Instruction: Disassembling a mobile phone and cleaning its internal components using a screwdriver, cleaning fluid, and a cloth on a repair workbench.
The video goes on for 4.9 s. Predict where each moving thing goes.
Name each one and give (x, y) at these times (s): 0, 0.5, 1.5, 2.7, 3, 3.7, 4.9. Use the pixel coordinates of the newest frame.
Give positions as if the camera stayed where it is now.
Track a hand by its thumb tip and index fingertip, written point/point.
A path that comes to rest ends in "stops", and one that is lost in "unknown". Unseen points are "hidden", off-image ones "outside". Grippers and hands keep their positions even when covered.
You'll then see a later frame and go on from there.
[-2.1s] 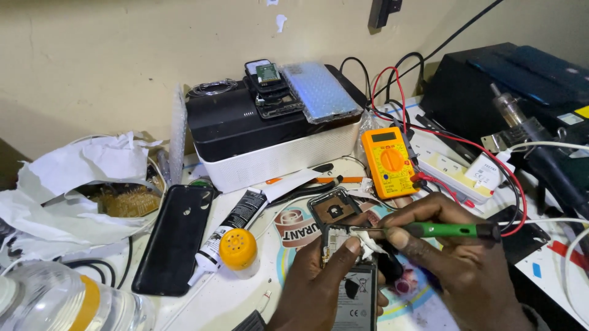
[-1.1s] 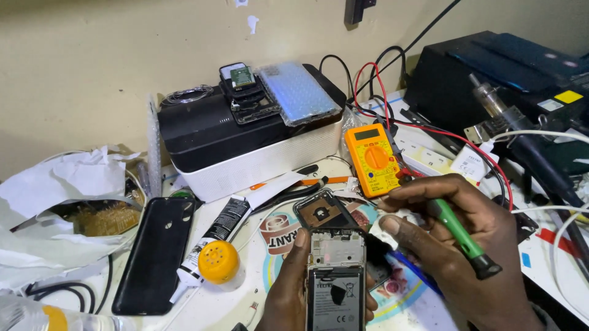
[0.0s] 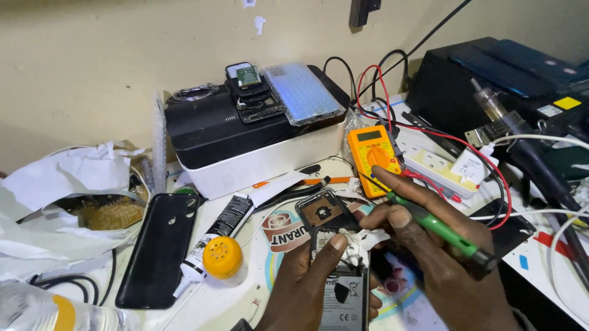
green-handled screwdriver: (425, 221) (426, 238) (426, 228) (405, 296) (422, 230) (420, 232) (414, 266)
crumpled white cleaning tissue: (362, 245) (353, 246) (354, 250) (346, 244) (352, 249) stops
left hand: (343, 235)/(357, 226) (341, 232)/(352, 215) (347, 243)/(360, 237) (338, 237)/(346, 227) (343, 242)/(359, 234) (342, 239)/(356, 234) (341, 241)/(355, 230)
right hand: (393, 211)/(379, 174) (383, 238)/(378, 228) (384, 235)/(380, 229) (363, 272)/(350, 256) (381, 236)/(380, 229) (379, 234)/(376, 225) (363, 254)/(364, 244)

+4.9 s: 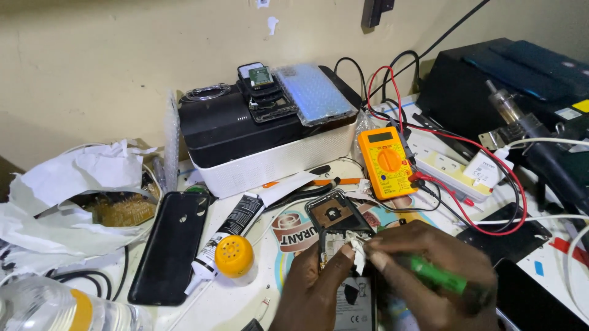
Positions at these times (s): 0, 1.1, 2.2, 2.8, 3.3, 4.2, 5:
opened Tecno smartphone: (350, 291) (352, 292) (402, 287) (386, 276) (344, 256) (356, 258) (353, 296)
green-handled screwdriver: (423, 269) (451, 229) (456, 223) (458, 222) (460, 234) (457, 247) (459, 227)
crumpled white cleaning tissue: (357, 251) (395, 224) (404, 215) (411, 218) (411, 241) (415, 255) (406, 228)
left hand: (349, 243)/(362, 231) (320, 228)/(379, 250) (434, 287)/(423, 218) (446, 318)/(400, 205) (382, 283)/(356, 200) (378, 278)/(360, 201) (344, 228)/(369, 230)
right hand: (372, 256)/(373, 245) (395, 234)/(398, 208) (410, 220)/(407, 198) (408, 226)/(412, 201) (402, 253)/(411, 221) (395, 264)/(408, 238) (395, 242)/(410, 207)

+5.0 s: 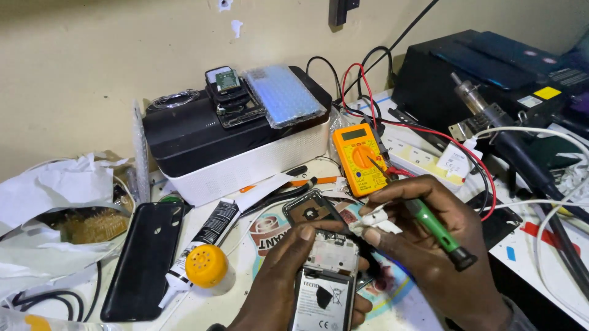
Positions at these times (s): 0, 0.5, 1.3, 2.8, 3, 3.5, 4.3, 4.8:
opened Tecno smartphone: (327, 292) (336, 302) (329, 297) (329, 294) (330, 297) (325, 300) (333, 299) (329, 298)
green-handled screwdriver: (425, 217) (390, 238) (404, 262) (393, 259) (399, 256) (380, 278) (409, 257) (393, 280)
crumpled white cleaning tissue: (375, 222) (353, 243) (333, 230) (337, 239) (336, 241) (325, 245) (338, 246) (344, 259)
left hand: (314, 225)/(342, 225) (336, 247)/(355, 229) (325, 236)/(346, 227) (329, 256)/(342, 229) (328, 260)/(340, 229) (322, 258)/(329, 238) (333, 258)/(346, 239) (317, 246)/(329, 236)
right hand: (365, 236)/(378, 200) (362, 243)/(344, 223) (364, 261)/(350, 254) (359, 258)/(352, 251) (355, 258)/(356, 256) (340, 268)/(336, 263) (371, 246)/(352, 219) (353, 255)/(346, 248)

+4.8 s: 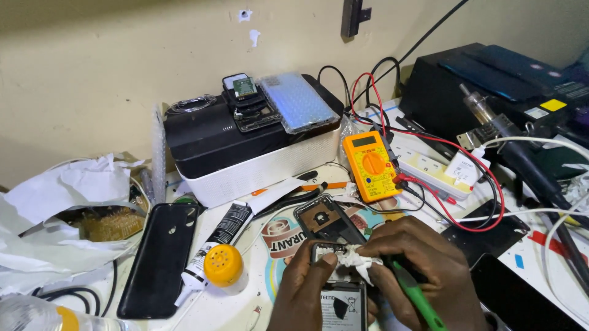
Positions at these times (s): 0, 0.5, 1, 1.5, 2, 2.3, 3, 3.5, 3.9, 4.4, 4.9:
green-handled screwdriver: (407, 283) (395, 294) (418, 257) (413, 259) (412, 259) (402, 304) (412, 275) (416, 264) (409, 269) (414, 262) (415, 265)
crumpled white cleaning tissue: (359, 262) (342, 277) (352, 269) (351, 272) (351, 274) (348, 270) (351, 275) (351, 271) (349, 271) (350, 271) (354, 273)
left hand: (330, 250)/(340, 241) (335, 254)/(344, 240) (337, 250)/(343, 234) (338, 248)/(345, 236) (345, 259)/(350, 245) (342, 259)/(349, 236) (342, 264)/(349, 242) (341, 254)/(349, 240) (335, 251)/(349, 242) (336, 248)/(346, 239) (344, 253)/(349, 247)
right hand: (368, 259)/(361, 252) (356, 275)/(340, 266) (369, 254)/(372, 238) (359, 259)/(366, 249) (357, 263)/(373, 256) (355, 277)/(355, 273) (355, 263)/(370, 265) (362, 260)/(378, 255) (357, 264)/(373, 258) (359, 259)/(375, 254) (360, 259)/(376, 256)

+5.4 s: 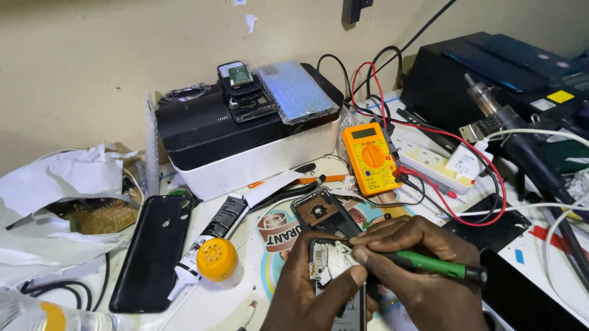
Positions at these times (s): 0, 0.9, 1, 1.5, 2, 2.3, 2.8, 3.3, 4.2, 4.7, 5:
opened Tecno smartphone: (339, 301) (340, 298) (340, 298) (342, 300) (381, 280) (382, 285) (372, 260) (369, 255) (297, 227) (315, 257) (328, 268)
green-handled screwdriver: (416, 262) (445, 243) (444, 253) (417, 266) (486, 243) (492, 248) (491, 251) (497, 250) (455, 240) (382, 215) (440, 211)
crumpled white cleaning tissue: (341, 261) (354, 244) (350, 229) (346, 222) (346, 222) (346, 222) (346, 222) (346, 222) (346, 222) (348, 206) (378, 206)
left hand: (361, 265)/(350, 243) (374, 295)/(354, 232) (375, 293)/(353, 244) (373, 296)/(358, 236) (403, 316)/(403, 257) (408, 314)/(405, 255) (386, 311)/(373, 206) (344, 297)/(378, 216) (318, 254)/(311, 194) (334, 254)/(325, 220) (334, 273)/(317, 204)
right hand: (357, 251)/(379, 256) (387, 236)/(409, 230) (390, 241)/(398, 244) (366, 260)/(355, 242) (420, 231)/(417, 211) (428, 233)/(421, 214) (426, 214)/(408, 222) (431, 221)/(411, 227) (409, 209)/(391, 205) (344, 215)/(354, 221) (388, 200)/(377, 186)

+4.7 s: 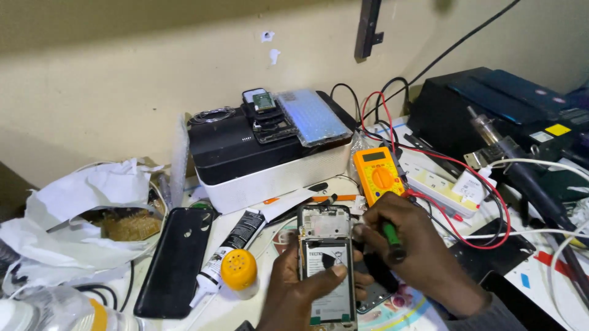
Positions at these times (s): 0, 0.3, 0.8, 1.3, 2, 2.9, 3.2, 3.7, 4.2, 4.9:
opened Tecno smartphone: (328, 268) (340, 279) (347, 287) (346, 293) (344, 292) (344, 291) (351, 296) stops
green-handled screwdriver: (389, 232) (444, 230) (430, 241) (416, 249) (410, 265) (415, 253) (408, 251) (433, 242) (429, 255) (420, 269)
crumpled white cleaning tissue: (360, 221) (387, 222) (376, 230) (353, 248) (366, 256) (374, 263) (366, 267) (365, 260) (357, 259) (352, 261)
left hand: (346, 266)/(336, 235) (346, 283)/(329, 219) (344, 252)/(321, 207) (360, 263)/(357, 263) (348, 256)/(347, 262) (358, 271)/(334, 241) (349, 258)/(351, 239) (350, 258)/(344, 247) (348, 257)/(342, 246) (372, 285)/(343, 240)
right hand: (354, 231)/(363, 237) (395, 217)/(385, 204) (383, 242)/(375, 219) (371, 269)/(380, 257) (361, 266)/(357, 246) (370, 245)/(371, 249) (359, 246)/(360, 242) (402, 228)/(373, 219) (380, 256)/(374, 238) (371, 260)/(377, 260)

